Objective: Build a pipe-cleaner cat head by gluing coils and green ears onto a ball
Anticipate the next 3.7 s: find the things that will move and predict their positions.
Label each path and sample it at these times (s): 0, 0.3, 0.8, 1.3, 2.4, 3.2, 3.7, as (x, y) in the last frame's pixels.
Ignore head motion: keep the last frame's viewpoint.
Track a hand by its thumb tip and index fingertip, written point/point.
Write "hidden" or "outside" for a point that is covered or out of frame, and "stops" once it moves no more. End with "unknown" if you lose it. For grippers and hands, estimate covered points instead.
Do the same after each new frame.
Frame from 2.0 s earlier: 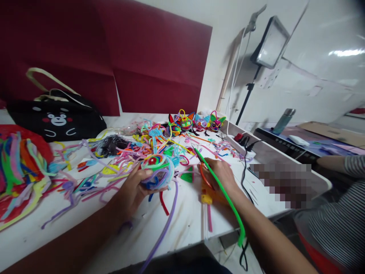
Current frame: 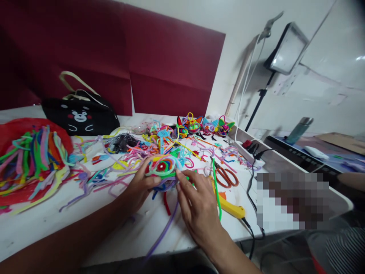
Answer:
yellow hot glue gun: (226, 204) (226, 204) (226, 204) (226, 204) (226, 204) (217, 180) (222, 154)
left hand: (164, 178)/(164, 158) (164, 180)/(163, 157) (167, 187)/(165, 158) (166, 190)/(165, 159) (165, 180)/(165, 156) (164, 175)/(162, 156) (161, 172)/(164, 161)
right hand: (181, 186)/(176, 173) (180, 178)/(177, 180) (174, 185)/(184, 179) (178, 189)/(187, 179) (230, 196)/(222, 192) (225, 196)/(218, 188) (220, 178)/(213, 173)

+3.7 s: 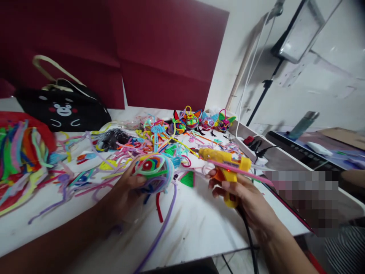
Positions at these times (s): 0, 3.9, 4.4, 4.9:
multicolored pipe-cleaner cat head: (153, 172) (154, 183) stops
yellow hot glue gun: (226, 167) (194, 238) (197, 237) (208, 206)
left hand: (149, 177)/(154, 162) (143, 203)/(151, 160) (142, 203)/(151, 160) (141, 199)/(149, 160)
right hand: (219, 183)/(211, 175) (178, 241)/(184, 242) (181, 238)/(187, 244) unknown

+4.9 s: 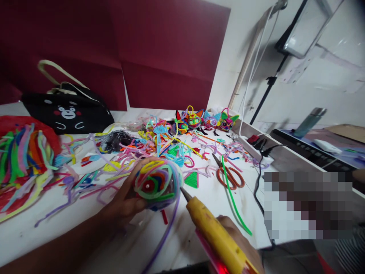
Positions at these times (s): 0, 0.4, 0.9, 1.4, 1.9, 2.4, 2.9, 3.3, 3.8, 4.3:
yellow hot glue gun: (213, 208) (220, 189) (208, 176) (230, 196) stops
left hand: (145, 202)/(152, 162) (145, 193)/(151, 167) (146, 196)/(153, 160) (155, 203)/(159, 161) (157, 206)/(160, 163) (156, 200)/(161, 161) (154, 191)/(160, 162) (154, 191)/(162, 164) (157, 190)/(161, 161) (158, 188)/(161, 161)

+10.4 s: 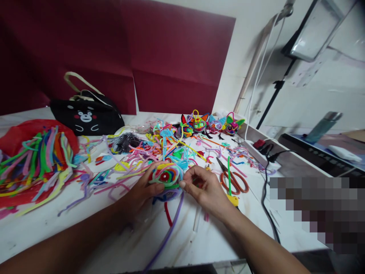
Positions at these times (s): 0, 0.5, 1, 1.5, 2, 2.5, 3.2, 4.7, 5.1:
multicolored pipe-cleaner cat head: (167, 180) (167, 179) (167, 180) (167, 179) (167, 179) (167, 177) (169, 174) (171, 168) (169, 170)
left hand: (166, 184)/(169, 164) (166, 185)/(169, 162) (167, 185)/(168, 164) (165, 185)/(169, 163) (164, 182)/(169, 164) (160, 178)/(169, 167) (159, 171)/(169, 156) (166, 183)/(167, 156) (168, 183)/(164, 158)
right hand: (179, 183)/(185, 184) (180, 183)/(185, 184) (179, 184)/(185, 184) (177, 184)/(185, 183) (182, 176)/(188, 179) (173, 195)/(180, 168) (177, 183)/(181, 164) (185, 173)/(184, 160) (183, 175)/(182, 162)

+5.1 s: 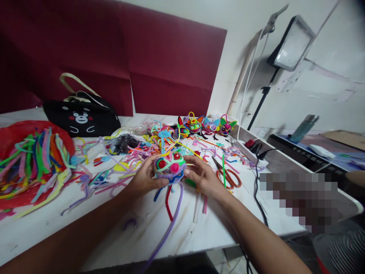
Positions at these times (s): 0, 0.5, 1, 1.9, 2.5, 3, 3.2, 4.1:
long green pipe cleaner: (224, 177) (224, 177) (229, 197) (223, 160) (187, 183) (182, 187) (181, 187) (183, 184)
left hand: (170, 179)/(164, 157) (169, 172)/(164, 154) (169, 172)/(165, 155) (170, 174)/(164, 155) (171, 180)/(162, 156) (171, 181)/(161, 156) (171, 182)/(160, 155) (170, 185)/(164, 153)
right hand: (183, 171)/(181, 160) (204, 158)/(201, 153) (222, 173)/(226, 175) (219, 152)/(219, 146) (186, 185)/(181, 184) (176, 185)/(176, 190) (175, 184)/(176, 190) (177, 181)/(176, 184)

